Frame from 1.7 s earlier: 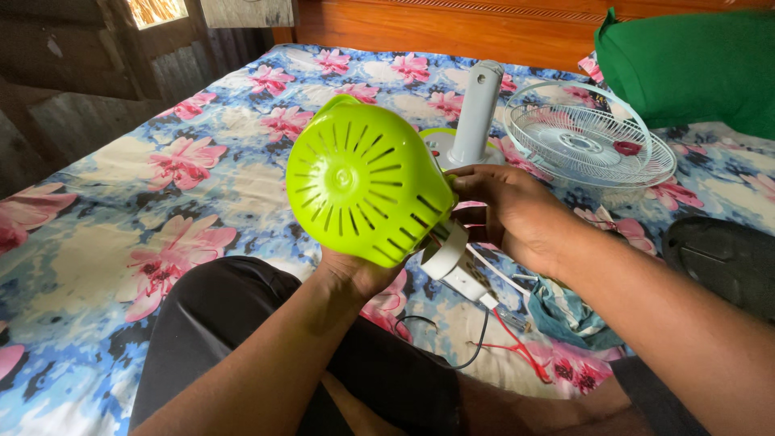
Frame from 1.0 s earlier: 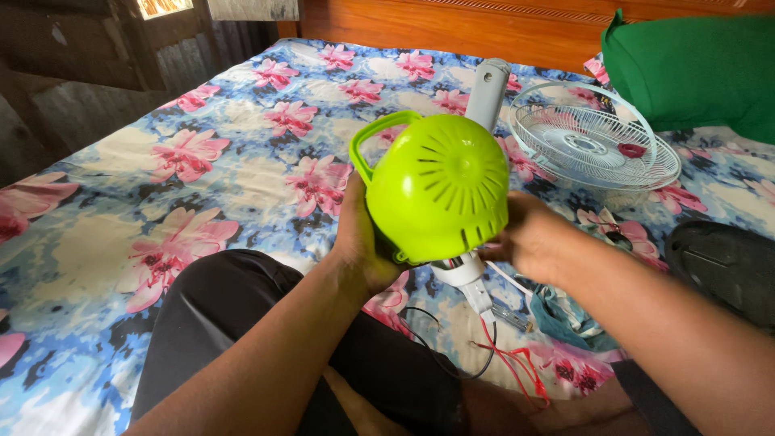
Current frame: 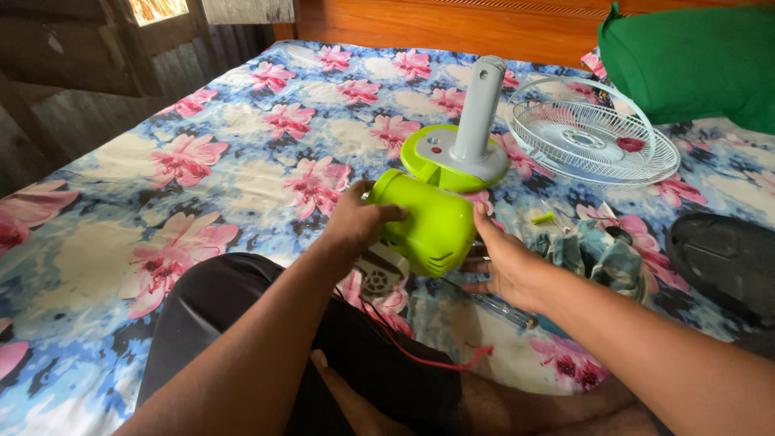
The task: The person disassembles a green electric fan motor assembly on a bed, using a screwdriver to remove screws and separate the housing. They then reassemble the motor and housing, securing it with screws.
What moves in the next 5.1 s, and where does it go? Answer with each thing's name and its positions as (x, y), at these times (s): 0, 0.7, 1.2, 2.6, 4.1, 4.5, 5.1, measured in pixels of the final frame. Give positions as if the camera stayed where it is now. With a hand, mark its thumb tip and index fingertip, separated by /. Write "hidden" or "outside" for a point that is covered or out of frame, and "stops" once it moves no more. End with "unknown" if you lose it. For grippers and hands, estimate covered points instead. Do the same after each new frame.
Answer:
green fan motor housing assembly: (420, 223) (414, 226) (418, 226) (418, 242) (423, 230) stops
yellow-handled screwdriver: (500, 232) (500, 232) (500, 232) hidden hidden (528, 257) (514, 207)
left hand: (402, 211)/(381, 190) (391, 199)/(368, 199) (392, 210)/(383, 192) (382, 215)/(383, 206) (389, 213)/(391, 205) stops
right hand: (478, 205)/(456, 230) (519, 248)/(511, 240) (493, 213)/(496, 212) (400, 215)/(393, 209) (462, 194)/(465, 189) (539, 272)/(548, 270) (536, 219)/(536, 214)

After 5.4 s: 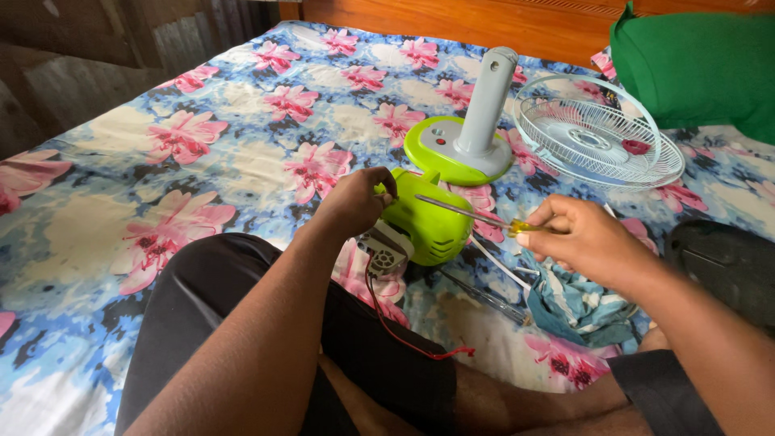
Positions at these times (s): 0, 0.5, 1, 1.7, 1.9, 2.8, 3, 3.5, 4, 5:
yellow-handled screwdriver: (505, 225) (486, 235) (486, 226) (479, 238) (480, 237) (478, 236) (478, 235) (478, 227) (477, 228) (466, 239)
left hand: (389, 201)/(391, 195) (390, 202)/(393, 196) (391, 202)/(393, 195) (392, 202)/(393, 197) (392, 203)/(394, 196) (390, 203)/(392, 197) (389, 202)/(392, 197) (389, 200)/(390, 195) (383, 201)/(380, 177) (381, 204)/(369, 197)
right hand: (524, 239)/(531, 237) (500, 249)/(506, 245) (504, 244)/(507, 229) (505, 247)/(504, 246) (510, 249)/(505, 247) (504, 249)/(504, 245) (507, 245)/(508, 244) (511, 237)/(507, 242) (509, 252)/(508, 241) (487, 263)/(492, 242)

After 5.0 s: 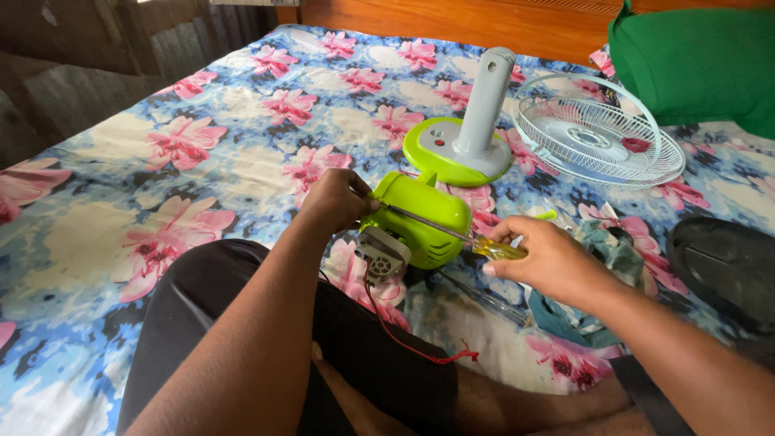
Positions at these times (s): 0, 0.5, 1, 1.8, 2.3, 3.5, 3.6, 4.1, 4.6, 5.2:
right hand: (486, 264)/(490, 242) (483, 253)/(487, 239) (480, 242)/(480, 232) (479, 256)/(483, 241) (480, 251)/(480, 240) (483, 247)/(487, 235) (477, 242)/(483, 233) (477, 243)/(484, 238) (477, 243)/(477, 248) (465, 253)/(460, 263)

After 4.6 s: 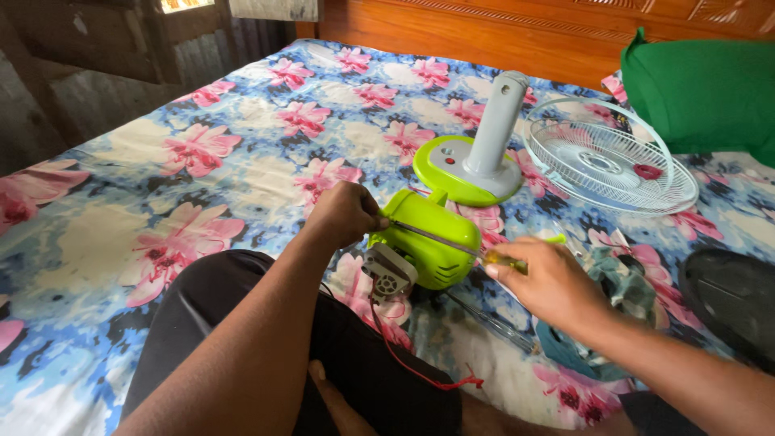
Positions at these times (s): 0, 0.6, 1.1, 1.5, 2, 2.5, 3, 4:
yellow-handled screwdriver: (473, 253) (464, 274) (470, 253) (473, 257) (476, 258) (471, 272) (474, 255) (469, 264)
right hand: (484, 266)/(484, 272) (472, 277)/(467, 286) (485, 281)/(482, 247) (486, 267)/(486, 258) (488, 256)/(490, 278) (485, 273)/(482, 287) (486, 275)/(492, 261) (478, 286)/(486, 276)

